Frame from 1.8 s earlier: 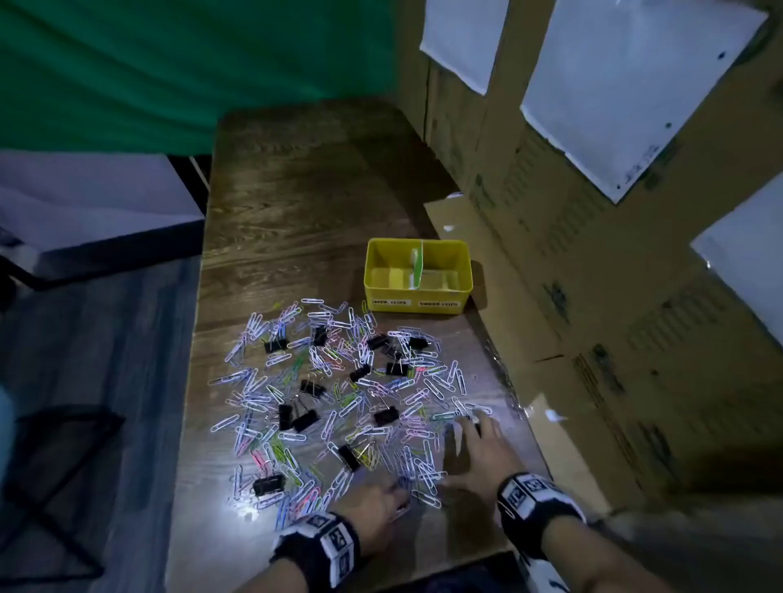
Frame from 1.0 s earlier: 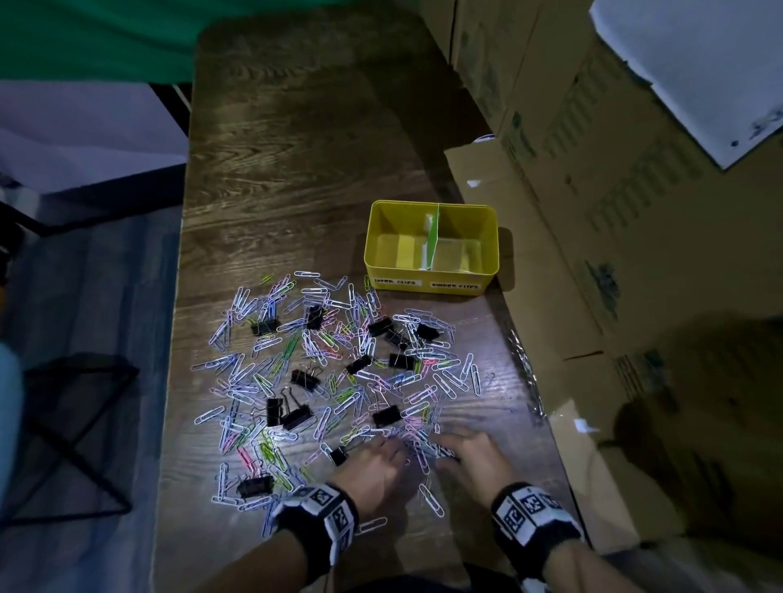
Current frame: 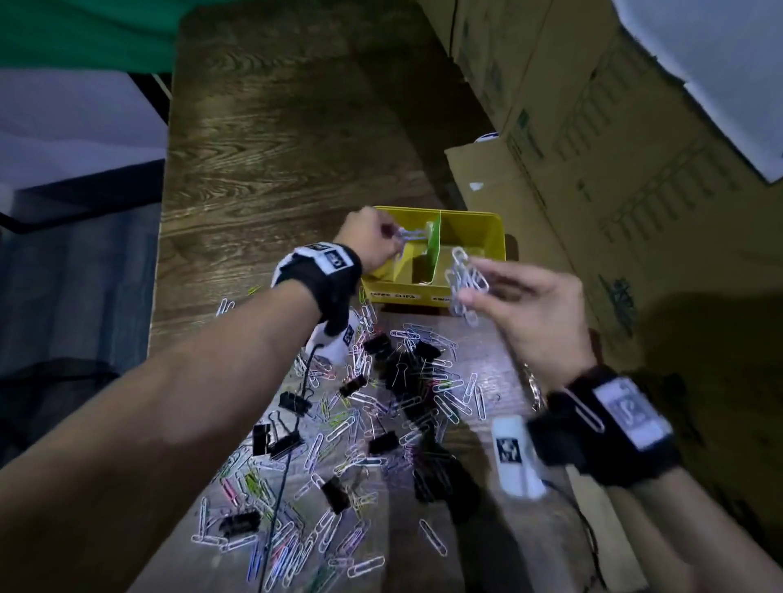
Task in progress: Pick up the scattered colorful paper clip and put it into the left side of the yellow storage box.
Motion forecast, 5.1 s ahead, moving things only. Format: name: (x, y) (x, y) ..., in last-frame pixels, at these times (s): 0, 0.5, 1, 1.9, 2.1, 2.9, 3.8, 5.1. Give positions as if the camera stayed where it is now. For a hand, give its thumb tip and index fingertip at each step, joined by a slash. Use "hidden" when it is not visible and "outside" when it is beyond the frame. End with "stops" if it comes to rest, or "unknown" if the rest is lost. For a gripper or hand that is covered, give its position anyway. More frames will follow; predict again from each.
bunch of paper clips: (465, 286) (408, 257) (397, 261) (397, 261) (397, 261) hidden hidden hidden
bunch of paper clips: hidden hidden hidden (401, 462) (400, 464) (405, 256) hidden hidden
bunch of paper clips: hidden hidden (429, 471) (426, 467) (431, 467) (432, 234) hidden hidden
bunch of paper clips: hidden hidden hidden hidden hidden hidden (455, 400) (450, 447)
left hand: (401, 244)/(401, 247) (393, 434)/(407, 437) (399, 543)/(390, 538) (400, 462)/(403, 458) (387, 462)/(393, 455) (400, 260)/(400, 250) (375, 452)/(384, 447) (405, 456)/(410, 444)
right hand: (459, 298)/(466, 258) (397, 259)/(400, 233) (421, 449)/(427, 444) (437, 472)/(431, 462) (435, 475)/(433, 461) (422, 237)/(428, 221) (455, 406)/(460, 368) (449, 462)/(450, 446)

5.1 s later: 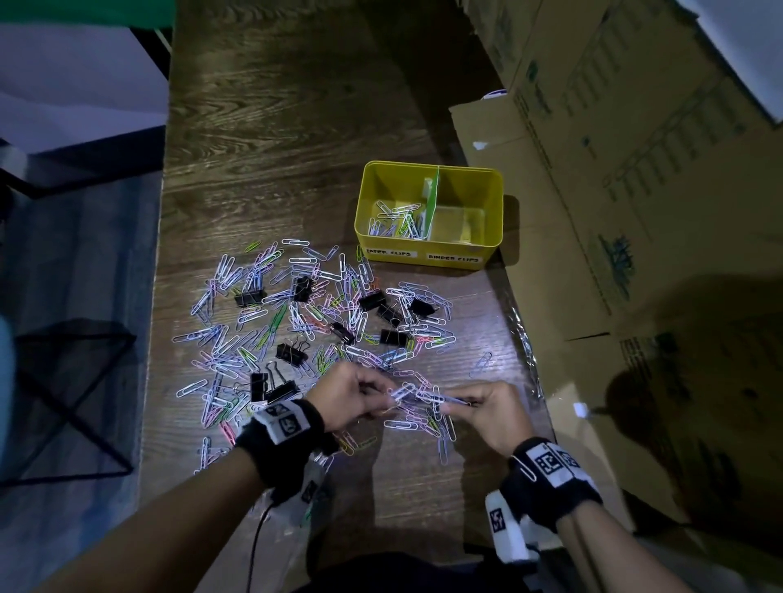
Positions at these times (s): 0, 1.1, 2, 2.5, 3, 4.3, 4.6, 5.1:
bunch of paper clips: (438, 397) (403, 220) hidden hidden hidden hidden hidden hidden
bunch of paper clips: hidden (424, 404) (438, 425) (433, 423) (422, 402) (387, 214) hidden hidden
black binder clip: (421, 308) (421, 308) (421, 308) (421, 308) (421, 308) (421, 308) (424, 304) (460, 280)
left hand: (394, 404)/(399, 393) (387, 325)/(406, 328) (419, 430)/(429, 393) (397, 430)/(395, 436) (405, 410)/(409, 396) (398, 331)/(404, 300) (397, 337)/(405, 322) (364, 305)/(372, 300)
right hand: (437, 411)/(438, 396) (393, 196)/(399, 190) (426, 455)/(440, 400) (438, 432)/(427, 420) (429, 407)/(431, 396) (388, 209)/(386, 191) (416, 311)/(415, 291) (461, 284)/(463, 273)

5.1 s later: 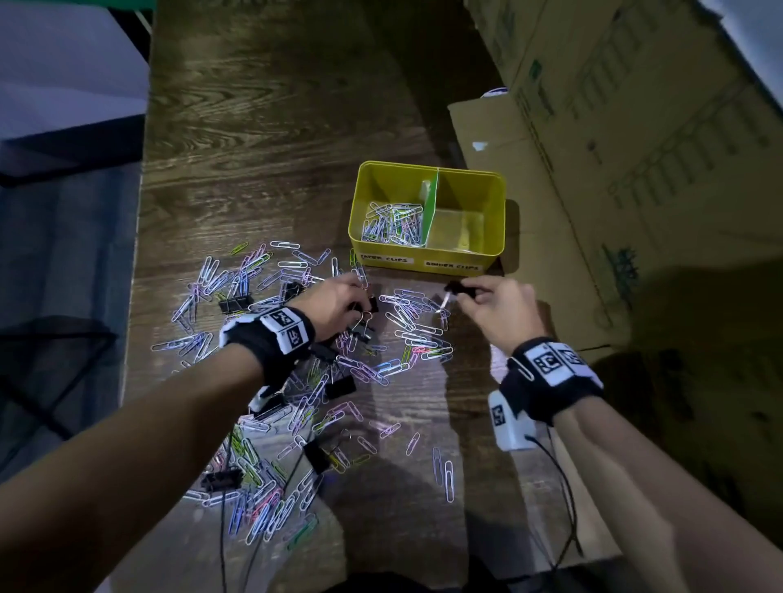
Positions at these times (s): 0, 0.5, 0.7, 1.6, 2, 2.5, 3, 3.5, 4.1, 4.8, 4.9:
bunch of paper clips: hidden hidden hidden (420, 411) (413, 413) (396, 396) (387, 357) (405, 213) hidden hidden hidden
bunch of paper clips: (420, 336) (420, 336) (436, 347) (432, 431) (432, 416) (425, 402) (423, 379) (430, 261) (394, 214) hidden hidden
black binder clip: (459, 290) (517, 298) stops
black binder clip: (363, 304) (331, 289) stops
black binder clip: (380, 337) (365, 327) (359, 322) stops
left hand: (358, 314)/(366, 308) (409, 312)/(427, 291) (420, 346)/(429, 295) (421, 454)/(426, 386) (409, 414)/(424, 396) (394, 390)/(405, 379) (379, 358)/(389, 353) (395, 211)/(400, 204) (380, 356)/(406, 341) (356, 414)/(355, 360) (369, 420)/(363, 357)
right hand: (461, 294)/(462, 282) (462, 322)/(459, 296) (428, 360)/(442, 307) (430, 463)/(433, 368) (428, 426)/(422, 396) (432, 404)/(431, 399) (440, 384)/(434, 382) (437, 274)/(440, 256) (390, 216)/(394, 194) (401, 459)/(404, 377) (403, 446)/(400, 376)

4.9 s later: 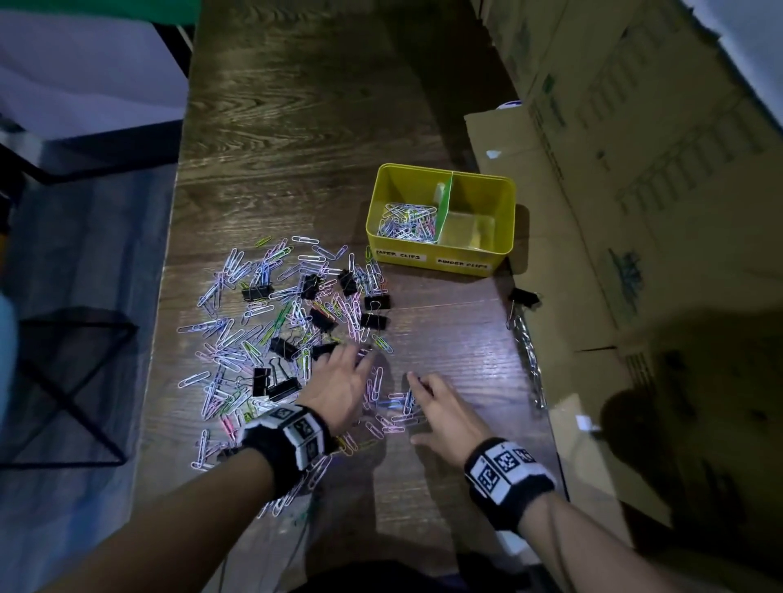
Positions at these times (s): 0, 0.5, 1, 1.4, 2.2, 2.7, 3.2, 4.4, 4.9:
bunch of paper clips: (373, 389) (387, 395) (391, 404) (393, 408) (371, 368) (406, 193) (405, 216) hidden hidden
bunch of paper clips: (399, 405) (402, 403) (405, 409) (404, 406) (395, 377) (410, 301) (405, 179) hidden hidden
black binder clip: (324, 351) (324, 351) (324, 351) (324, 351) (324, 351) (324, 351) hidden (324, 369) (326, 367)
left hand: (377, 407)/(374, 347) (369, 382)/(395, 336) (396, 430)/(398, 374) (384, 403)/(397, 391) (367, 375)/(367, 368) (400, 207)/(395, 201) (395, 225)/(404, 225) (326, 380)/(335, 362) (281, 544)/(261, 529)
right hand: (409, 434)/(408, 367) (407, 424)/(400, 347) (399, 430)/(408, 370) (408, 407)/(409, 398) (413, 379)/(413, 373) (413, 305)/(413, 304) (407, 182)/(417, 188) (363, 446)/(365, 377) (359, 455)/(364, 380)

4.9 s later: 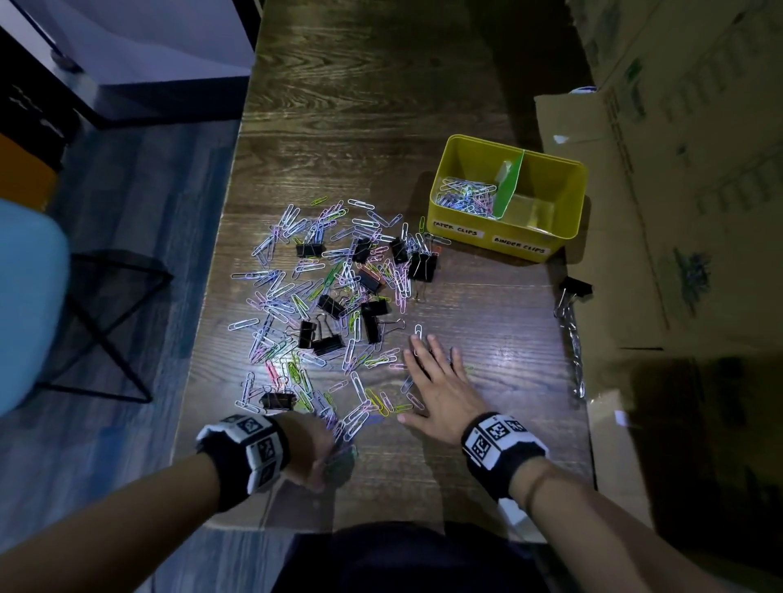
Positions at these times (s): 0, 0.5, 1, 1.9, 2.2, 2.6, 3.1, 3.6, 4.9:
bunch of paper clips: hidden (375, 399) (392, 393) (391, 374) (383, 378) (421, 243) (465, 185) hidden hidden
bunch of green and white paper clips: hidden hidden (407, 413) (418, 384) (423, 376) (463, 288) (511, 125) (459, 181) hidden
left hand: (318, 485)/(300, 469) (362, 492)/(340, 474) (382, 426)/(395, 375) (379, 393)/(389, 390) (368, 384)/(380, 376) (423, 247)/(426, 233) (461, 176)/(467, 179) (400, 338)/(412, 342) (398, 377)/(411, 368)
right hand: (396, 416)/(407, 346) (402, 444)/(428, 353) (405, 444)/(437, 344) (423, 391)/(421, 382) (434, 385)/(434, 370) (473, 307)/(482, 287) (511, 136)/(523, 121) (459, 180)/(463, 167) (430, 393)/(427, 390)

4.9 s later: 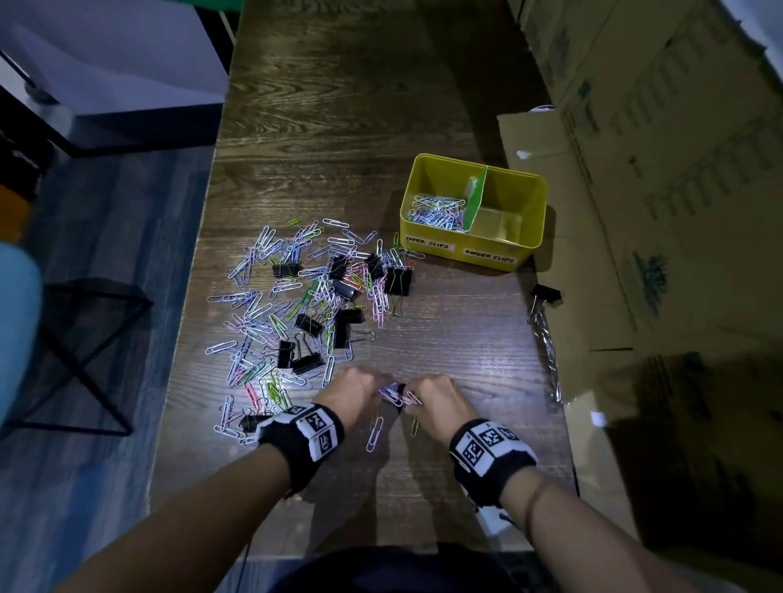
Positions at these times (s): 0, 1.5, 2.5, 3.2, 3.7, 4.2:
bunch of paper clips: (398, 396) (460, 167) hidden hidden hidden hidden
small bunch of paper clips: hidden (370, 399) (379, 400) (380, 411) (391, 408) (383, 406)
small bunch of paper clips: hidden (419, 404) (400, 405) stops
left hand: (378, 392)/(391, 382) (418, 198)/(425, 191) (351, 418)/(365, 399) (379, 424)/(389, 367) (382, 417)/(393, 399) (372, 415)/(381, 397)
right hand: (411, 406)/(408, 402) (450, 185)/(456, 177) (407, 415)/(398, 396) (404, 419)/(386, 386) (403, 411)/(406, 405) (418, 400)/(404, 391)

